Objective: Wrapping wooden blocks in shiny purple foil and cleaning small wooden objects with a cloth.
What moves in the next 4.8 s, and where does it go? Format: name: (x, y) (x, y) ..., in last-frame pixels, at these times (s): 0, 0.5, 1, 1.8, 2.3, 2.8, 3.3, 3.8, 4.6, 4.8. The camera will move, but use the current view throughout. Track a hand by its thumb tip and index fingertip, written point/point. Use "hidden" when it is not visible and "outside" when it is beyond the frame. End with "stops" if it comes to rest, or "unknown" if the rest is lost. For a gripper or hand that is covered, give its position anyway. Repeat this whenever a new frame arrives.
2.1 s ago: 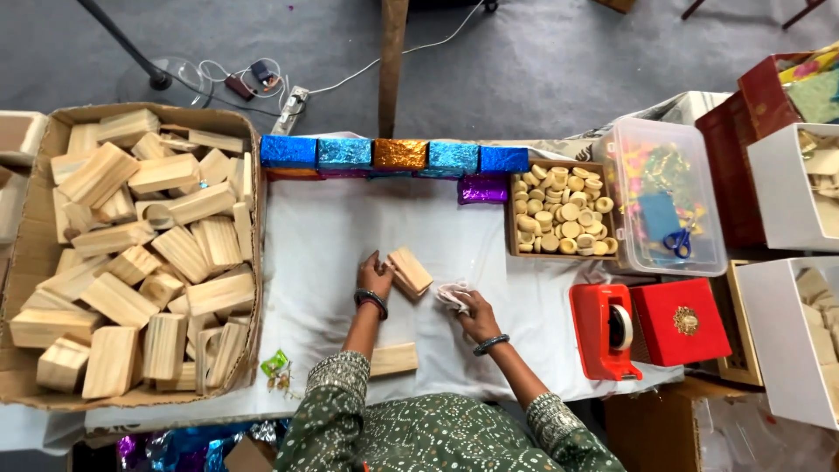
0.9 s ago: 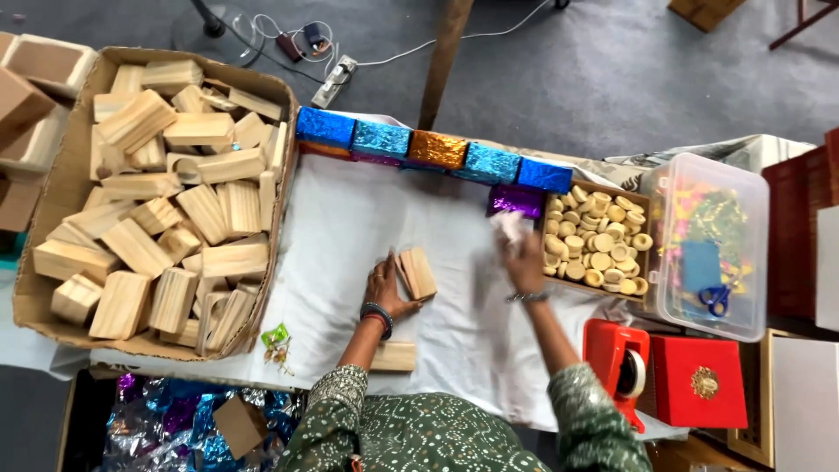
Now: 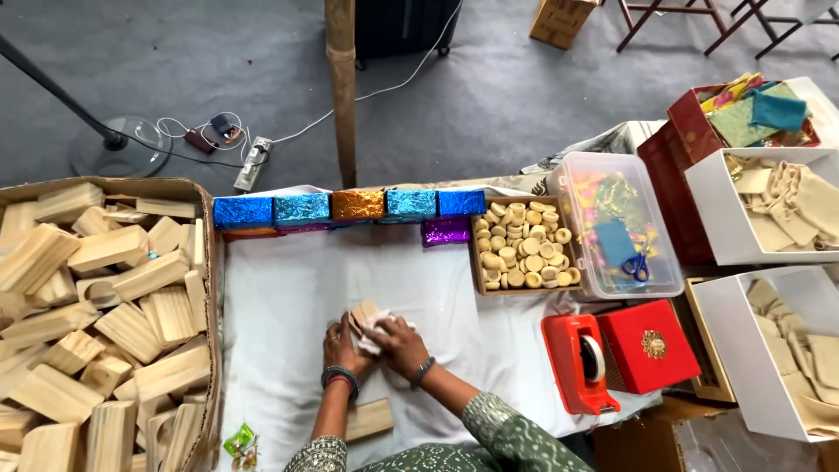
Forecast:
wooden box with swivel lid: (366, 323) (364, 317) (373, 323) (388, 319) (406, 332) (420, 335) (421, 345) (418, 339) (396, 327) (389, 312)
small white cloth: (380, 332) (382, 334) (371, 297) (418, 318) (435, 319) (449, 330) (456, 338) (459, 329) (409, 314) (408, 324)
left hand: (381, 351)/(343, 309) (379, 349)/(340, 306) (377, 354)/(338, 305) (395, 332)/(377, 313) (401, 336)/(398, 319) (427, 350)/(410, 316) (410, 341)/(402, 325) (388, 328)/(408, 328) (386, 323)/(400, 321) (376, 322)/(388, 318)
right hand: (375, 347)/(364, 328) (383, 353)/(367, 336) (372, 304)/(367, 286) (415, 311)/(414, 300) (426, 343)/(419, 310) (442, 348)/(438, 314) (447, 366)/(439, 327) (453, 349)/(446, 315) (405, 324)/(400, 302) (404, 358)/(390, 334)

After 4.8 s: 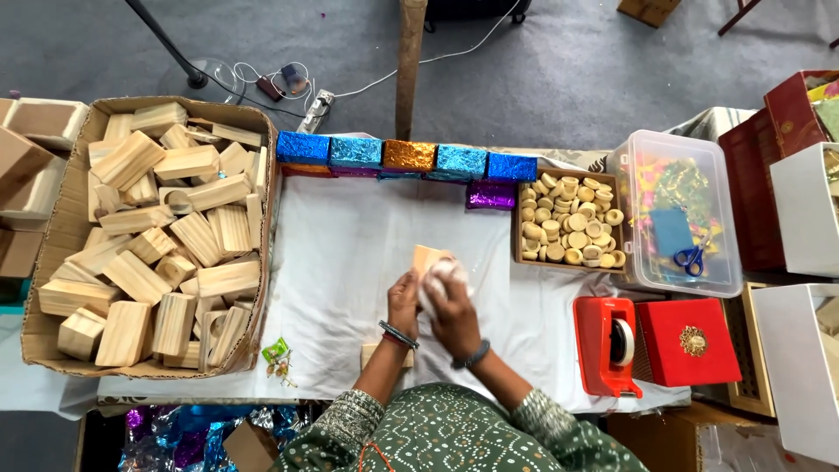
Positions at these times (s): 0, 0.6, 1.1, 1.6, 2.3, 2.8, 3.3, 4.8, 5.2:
small white cloth: (444, 277) (458, 272) (439, 304) (431, 264) (433, 300) (449, 273) (433, 301) (424, 281) (423, 297)
left hand: (413, 273)/(425, 273) (411, 271)/(419, 271) (394, 262)/(412, 251) (399, 258)/(430, 261) (416, 276)/(412, 253) (418, 267)/(432, 277) (421, 277)/(419, 251) (402, 263)/(426, 267) (407, 271)/(416, 254)
right hand: (435, 308)/(425, 283) (445, 305)/(438, 281) (424, 307)/(440, 306) (428, 299)/(422, 265) (427, 293)/(420, 276) (435, 300)/(424, 287) (433, 292)/(426, 278) (428, 302)/(417, 274) (426, 299)/(421, 279)

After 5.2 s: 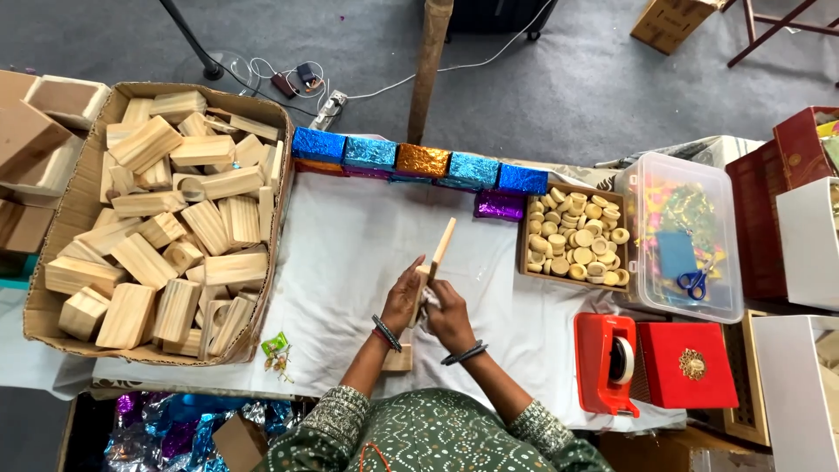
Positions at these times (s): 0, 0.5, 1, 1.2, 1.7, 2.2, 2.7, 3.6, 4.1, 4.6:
wooden box with swivel lid: (430, 269) (421, 264) (419, 268) (426, 265) (412, 251) (422, 253) (401, 263) (415, 262) (404, 272) (418, 283)
small white cloth: (429, 302) (424, 297) (432, 277) (429, 288) (419, 293) (422, 319) (446, 284) (419, 279) (432, 310) (431, 277)
left hand: (415, 275)/(424, 258) (408, 259)/(424, 255) (405, 261)/(424, 265) (411, 263)/(420, 252) (389, 253)/(415, 255) (411, 267)/(410, 238) (379, 257)/(404, 250) (399, 262)/(426, 264) (385, 261)/(410, 260) (401, 268)/(425, 274)
right hand: (431, 304)/(427, 283) (432, 295)/(420, 274) (435, 300)/(419, 275) (431, 293)/(423, 275) (423, 309)/(418, 285) (423, 295)/(414, 292) (443, 290)/(440, 273) (421, 288)/(418, 269) (429, 320)/(425, 303) (433, 280)/(431, 268)

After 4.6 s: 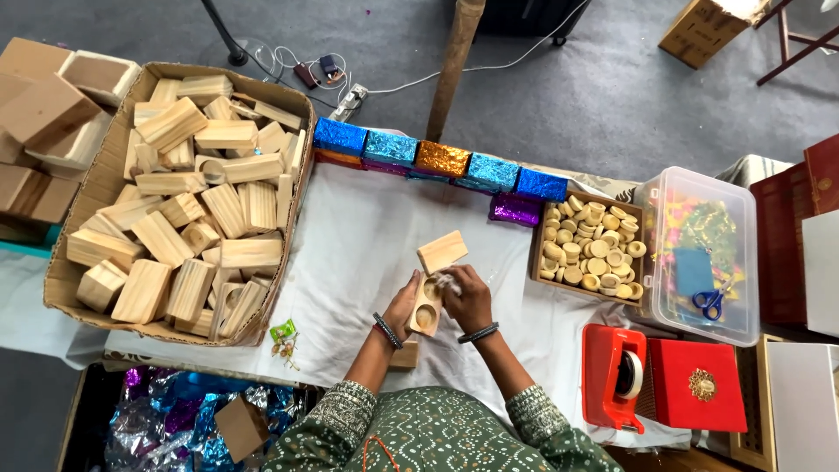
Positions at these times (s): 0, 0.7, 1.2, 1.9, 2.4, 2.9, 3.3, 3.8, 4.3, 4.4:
wooden box with swivel lid: (430, 286) (413, 261) (409, 253) (436, 260) (424, 272) (426, 270) (427, 269) (425, 280) (414, 277) (409, 274)
small white cloth: (444, 282) (443, 306) (439, 291) (433, 303) (453, 285) (473, 267) (475, 287) (458, 291) (448, 298) (445, 310)
left hand: (414, 270)/(438, 278) (388, 253)/(417, 247) (392, 257)/(412, 242) (427, 252)/(434, 251) (424, 272)/(418, 262) (427, 274)/(423, 264) (414, 271)/(416, 259) (409, 259)/(431, 256) (391, 251)/(413, 245) (384, 251)/(404, 245)
right hand: (446, 285)/(445, 272) (429, 308)/(439, 280) (436, 299)/(437, 279) (428, 313)/(426, 299) (448, 296)/(452, 273) (463, 289)/(465, 263) (468, 296)/(471, 281) (459, 281)/(451, 281) (441, 292)/(431, 277) (443, 299)/(435, 283)

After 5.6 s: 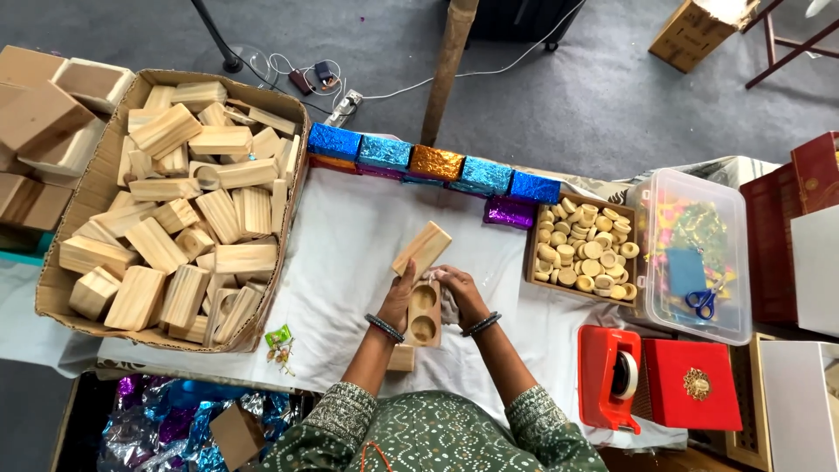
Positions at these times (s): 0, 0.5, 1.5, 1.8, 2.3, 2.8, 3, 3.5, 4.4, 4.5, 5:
wooden box with swivel lid: (423, 291) (420, 291) (408, 278) (415, 271) (417, 268) (425, 271) (402, 267) (414, 262) (414, 286) (424, 293) (408, 273)
small white cloth: (444, 294) (440, 298) (441, 294) (441, 274) (433, 305) (437, 307) (439, 309) (418, 303) (443, 310) (448, 294) (448, 326)
left hand: (410, 261)/(431, 265) (406, 260)/(420, 263) (402, 260)/(414, 263) (423, 269)/(426, 269) (426, 274)/(422, 264) (434, 275)/(429, 263) (400, 254)/(406, 255) (420, 261)/(418, 262) (398, 257)/(415, 259) (406, 260)/(423, 262) (378, 252)/(393, 245)
right hand: (440, 273)/(428, 270) (440, 293)/(437, 277) (444, 315)/(438, 297) (426, 306)/(419, 288) (430, 285)/(422, 278) (426, 306)/(421, 291) (439, 300)/(435, 290) (419, 322)/(414, 306) (438, 303)/(433, 291) (441, 289)/(437, 278) (444, 311)/(444, 295)

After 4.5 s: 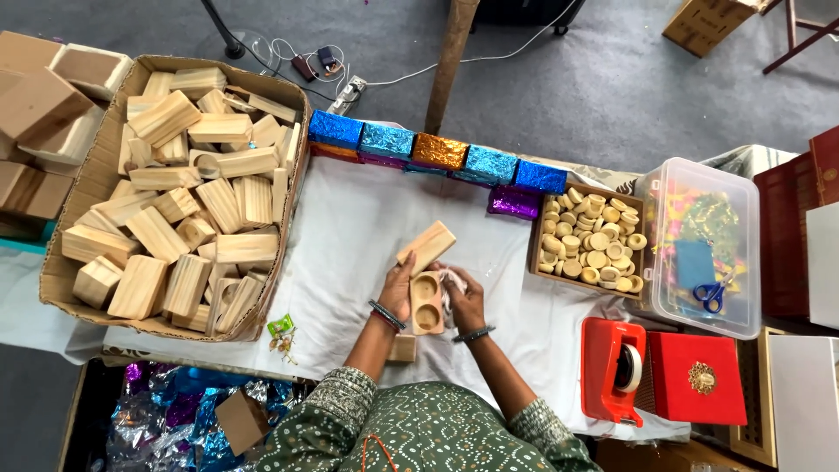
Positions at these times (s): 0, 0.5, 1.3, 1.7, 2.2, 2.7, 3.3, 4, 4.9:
wooden box with swivel lid: (425, 285) (409, 264) (419, 277) (413, 256) (407, 250) (405, 252) (406, 263) (405, 262) (414, 261)
small white cloth: (450, 286) (449, 318) (466, 312) (470, 294) (395, 245) (392, 249) (402, 245) (390, 244) (452, 250)
left hand: (407, 251)/(425, 253) (379, 243)/(394, 236) (418, 254)/(424, 252) (413, 263)/(387, 238) (415, 286)/(394, 259) (412, 288)/(394, 259) (415, 286)/(393, 259) stops
right hand: (443, 281)/(438, 269) (445, 303)/(445, 286) (475, 290)/(473, 300) (463, 307)/(470, 278) (409, 261)/(400, 243) (402, 262)/(394, 246) (409, 249)/(400, 233) (399, 253)/(390, 235) (441, 251)/(450, 236)

